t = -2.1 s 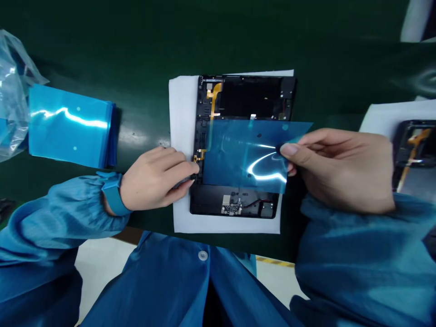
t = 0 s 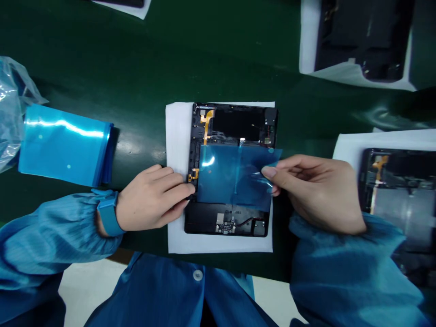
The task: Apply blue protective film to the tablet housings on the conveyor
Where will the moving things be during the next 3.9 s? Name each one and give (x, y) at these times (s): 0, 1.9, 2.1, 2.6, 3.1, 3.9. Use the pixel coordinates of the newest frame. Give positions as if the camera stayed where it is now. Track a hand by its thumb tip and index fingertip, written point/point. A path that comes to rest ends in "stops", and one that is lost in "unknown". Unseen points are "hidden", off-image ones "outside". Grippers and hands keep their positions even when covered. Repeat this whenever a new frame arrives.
blue protective film: (236, 175) (216, 165) (227, 169) (227, 174) (228, 173) (222, 163)
black tablet housing: (231, 170) (221, 175) (229, 173) (228, 173) (226, 173) (226, 176)
left hand: (187, 198)/(191, 191) (189, 187)/(201, 132) (190, 203)/(195, 136) unknown
right hand: (260, 172)/(269, 172) (206, 216)/(204, 177) (209, 208)/(205, 166) (199, 225)/(200, 176) (207, 241)/(206, 193) (252, 187)/(249, 166)

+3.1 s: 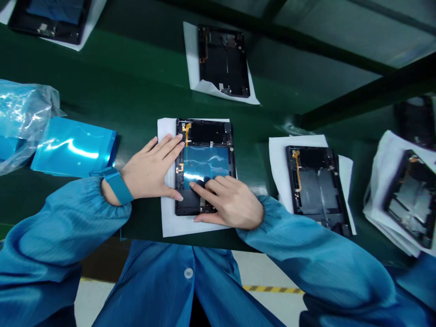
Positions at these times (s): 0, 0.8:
left hand: (183, 197)/(183, 143) (201, 125)/(189, 114)
right hand: (196, 221)/(192, 185) (224, 177)/(222, 164)

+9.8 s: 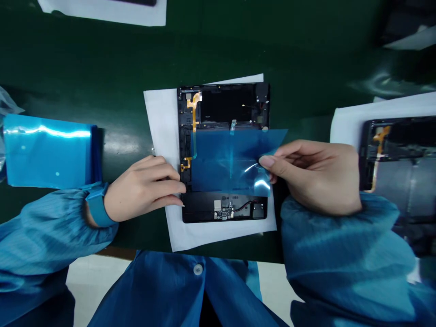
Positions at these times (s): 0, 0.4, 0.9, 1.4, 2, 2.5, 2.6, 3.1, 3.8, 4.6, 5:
blue protective film: (233, 162) (233, 162) (231, 160) (228, 159) (222, 159) (232, 155) (237, 154) (217, 155) (217, 159) (216, 154) (222, 162)
black tablet housing: (224, 153) (224, 153) (224, 154) (223, 157) (222, 160) (222, 160) (222, 160) (214, 157) (215, 156) (208, 155) (211, 155)
left hand: (183, 201)/(183, 190) (183, 201)/(182, 190) (184, 202)/(183, 190) (184, 202)/(183, 190) (195, 167)/(206, 159) unknown
right hand: (256, 160)/(266, 161) (256, 159)/(266, 161) (254, 159)/(262, 160) (250, 160)/(260, 161) (266, 144)/(264, 146) (284, 134)/(259, 141) (278, 134)/(254, 139) (200, 186)/(198, 144) (202, 186)/(212, 141) (234, 201)/(238, 164) (265, 179)/(240, 133)

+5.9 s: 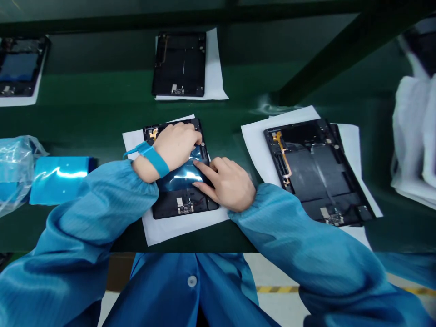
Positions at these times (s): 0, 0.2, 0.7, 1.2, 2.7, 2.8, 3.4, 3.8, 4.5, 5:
blue protective film: (182, 170) (180, 170) (180, 170) (180, 171) (180, 170) (180, 170) (179, 170) (179, 169) (178, 162) (179, 180)
black tablet housing: (181, 169) (181, 169) (181, 169) (181, 169) (181, 169) (181, 169) (181, 169) (181, 169) (179, 163) (181, 180)
white paper sheet: (147, 218) (147, 218) (147, 218) (147, 218) (147, 218) (147, 218) (147, 218) (147, 218) (147, 218) (144, 203)
left hand: (191, 144)/(197, 144) (189, 146)/(198, 144) (191, 147)/(197, 146) (195, 144)/(195, 147) (195, 146)/(197, 147) (196, 146)/(197, 147) (195, 146)/(197, 148) (184, 137)/(191, 133) (158, 141)/(161, 133) (149, 140)/(151, 140)
right hand: (193, 183)/(195, 160) (195, 181)/(194, 161) (196, 181)/(194, 162) (196, 182)/(195, 163) (194, 182)/(195, 162) (194, 183)/(195, 161) (194, 181)/(195, 157) (187, 179)/(195, 150) (210, 161)/(211, 152) (210, 169)/(209, 161)

